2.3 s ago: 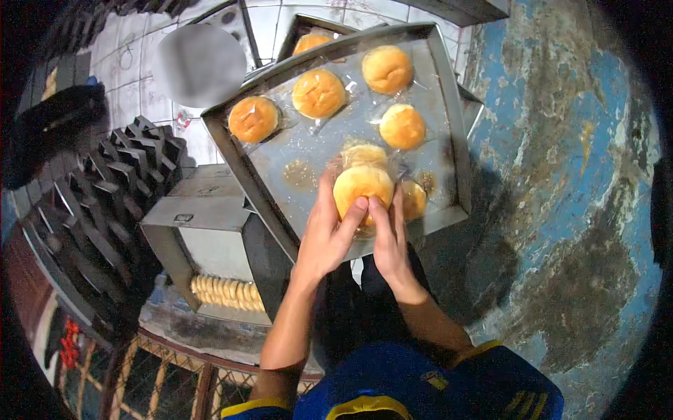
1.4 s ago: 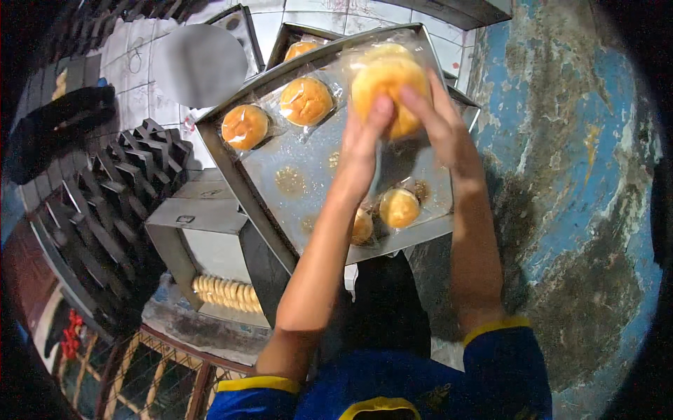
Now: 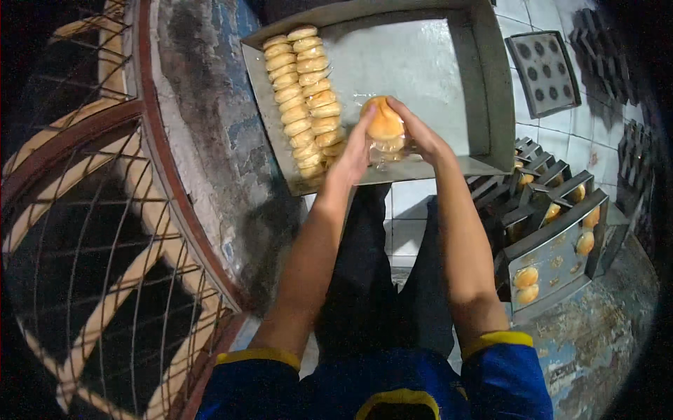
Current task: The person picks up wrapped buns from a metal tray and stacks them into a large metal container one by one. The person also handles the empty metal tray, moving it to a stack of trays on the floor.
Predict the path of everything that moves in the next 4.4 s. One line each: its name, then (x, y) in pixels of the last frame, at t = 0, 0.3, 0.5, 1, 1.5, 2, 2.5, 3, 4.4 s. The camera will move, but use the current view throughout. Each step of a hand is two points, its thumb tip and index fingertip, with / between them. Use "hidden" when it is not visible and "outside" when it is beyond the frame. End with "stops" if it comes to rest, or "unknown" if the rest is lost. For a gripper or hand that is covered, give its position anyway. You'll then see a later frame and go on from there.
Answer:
stack of wrapped buns: (385, 128) (371, 141) (380, 144) (350, 150) (366, 143) stops
stack of wrapped buns: hidden hidden hidden hidden hidden (518, 276) (509, 285) (579, 255) (587, 253)
left hand: (371, 105)/(389, 113) (350, 117)/(368, 143) (370, 108)/(362, 129) (353, 114)/(349, 114) (364, 117)/(369, 105) (526, 286)/(532, 264) (526, 293)/(521, 279) (592, 272)/(593, 252) (593, 285)/(590, 230)
right hand: (393, 101)/(387, 105) (365, 108)/(372, 138) (377, 111)/(391, 139) (369, 121)/(350, 138) (418, 132)/(420, 126) (527, 296)/(528, 291) (526, 299)/(531, 302) (588, 277)/(586, 262) (595, 280)/(590, 255)

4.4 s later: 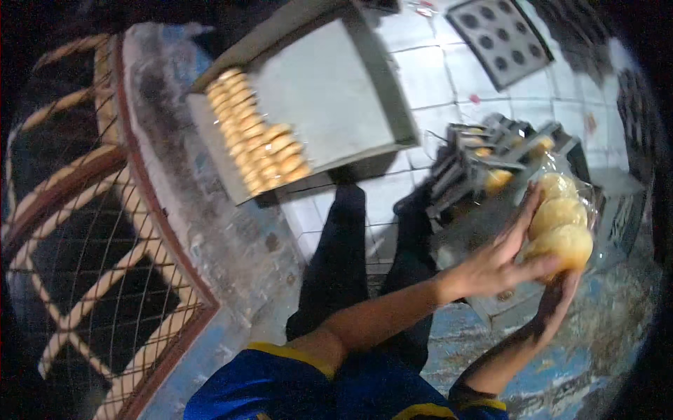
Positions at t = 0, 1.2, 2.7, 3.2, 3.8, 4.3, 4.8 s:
metal baking tray: (513, 250) (513, 250) (513, 250) (536, 253) (598, 151) (522, 27) (490, 36)
stack of wrapped buns: (557, 226) (269, 114) stops
left hand: (548, 271)/(531, 185) (271, 81)/(276, 86) (255, 92)/(260, 83) (332, 167)/(341, 154) (419, 74)/(419, 60) (419, 81)/(418, 76) (406, 79)/(407, 75)
right hand: (571, 263)/(564, 229) (262, 92)/(288, 116) (429, 213)/(431, 198) (455, 261)/(452, 250) (512, 270)/(506, 276) (498, 52)/(500, 55) (461, 56)/(458, 55)

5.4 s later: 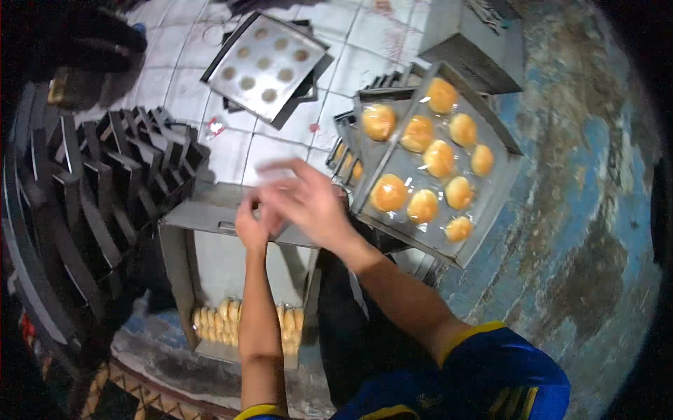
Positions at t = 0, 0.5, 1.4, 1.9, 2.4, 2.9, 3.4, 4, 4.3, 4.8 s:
stack of wrapped buns: (423, 206) (433, 207) (474, 158) (496, 200) (505, 232) (476, 245) (296, 315) (205, 303) (206, 294) (211, 304)
left hand: (263, 206)/(259, 202) (425, 219)/(415, 203) (462, 157)/(440, 140) (481, 210)/(451, 205) (504, 243)/(476, 218) (486, 257)/(461, 221) (326, 349)/(282, 312) (196, 328)/(205, 303) (201, 311)/(207, 305) (212, 343)/(200, 340)
right hand: (269, 195)/(263, 171) (431, 212)/(427, 208) (468, 159)/(450, 159) (487, 206)/(487, 184) (498, 249)/(485, 238) (481, 261)/(467, 248) (322, 331)/(307, 289) (187, 307)/(206, 293) (183, 292)/(205, 278) (201, 281)/(201, 266)

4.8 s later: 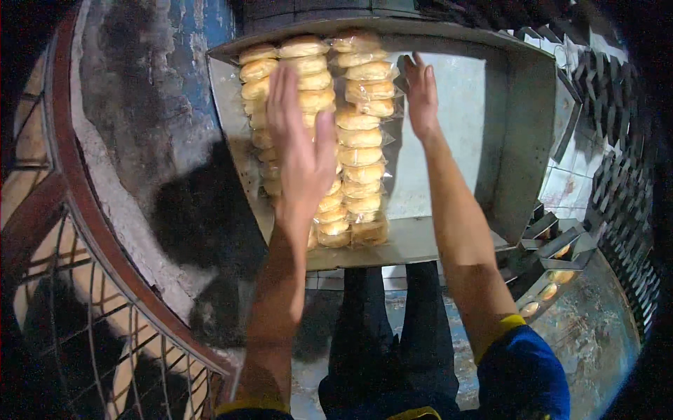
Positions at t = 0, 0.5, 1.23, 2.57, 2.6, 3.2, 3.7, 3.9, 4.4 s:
stack of wrapped buns: hidden hidden (541, 280) (556, 283) (554, 281) (547, 275) (531, 275) (443, 201) (402, 202)
left hand: (326, 112)/(293, 70) (403, 253)/(398, 225) (544, 300)/(540, 294) (571, 306)/(575, 284) (569, 304)/(575, 282) (565, 302)/(564, 265) (554, 322)/(547, 271) (481, 223)/(470, 200) (404, 206)/(390, 216)
right hand: (431, 67)/(413, 52) (514, 157)/(484, 121) (552, 289)/(554, 286) (568, 308)/(564, 291) (566, 307)/(562, 290) (558, 295)/(556, 278) (565, 318)/(562, 273) (486, 213)/(463, 193) (398, 169)/(401, 190)

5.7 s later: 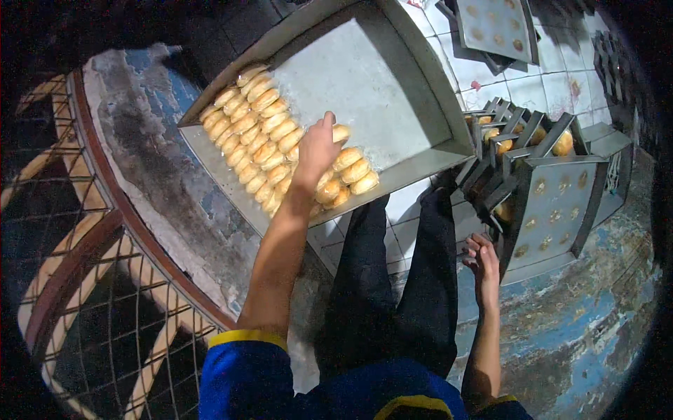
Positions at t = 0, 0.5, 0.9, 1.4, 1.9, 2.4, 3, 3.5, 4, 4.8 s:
metal baking tray: (553, 214) (553, 214) (553, 214) (558, 220) (581, 75) (503, 3) (487, 32) (496, 12) stops
stack of wrapped buns: (350, 163) (348, 163) (336, 161) (338, 161) (343, 156) stops
stack of wrapped buns: hidden hidden hidden hidden hidden hidden hidden (561, 195) (524, 202) (588, 198)
left hand: (343, 143)/(333, 123) (331, 156)/(330, 139) (320, 151)/(317, 122) (348, 171)/(348, 148) (457, 73)/(460, 53) (443, 80)/(445, 63) (446, 90)/(449, 73) (496, 96)/(494, 85) (501, 205)/(503, 214) (576, 196)/(577, 176)
right hand: (485, 247)/(475, 237) (482, 252)/(470, 243) (509, 253)/(488, 242) (528, 274)/(524, 262) (589, 133)/(580, 122) (507, 27)/(502, 26) (488, 43)/(480, 42) (537, 170)/(527, 157) (504, 209)/(516, 195) (565, 197)/(560, 176)

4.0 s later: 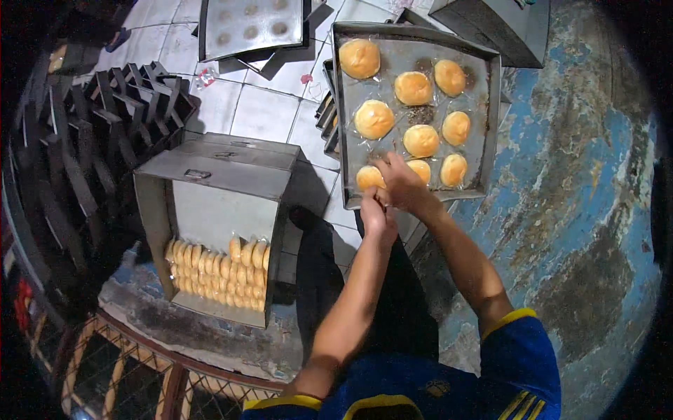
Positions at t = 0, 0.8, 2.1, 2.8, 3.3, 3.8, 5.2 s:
stack of wrapped buns: (371, 178) (451, 82) (455, 183) (495, 182) (419, 210) (189, 265) (212, 254)
left hand: (375, 186)/(381, 194) (440, 93)/(426, 68) (437, 190)/(433, 150) (483, 197)/(454, 171) (434, 278)/(386, 192) (190, 257)/(201, 240) (198, 227)/(202, 221)
right hand: (377, 189)/(379, 164) (439, 103)/(412, 90) (437, 197)/(423, 186) (482, 190)/(487, 173) (445, 220)/(453, 186) (184, 253)/(197, 231) (202, 238)/(210, 220)

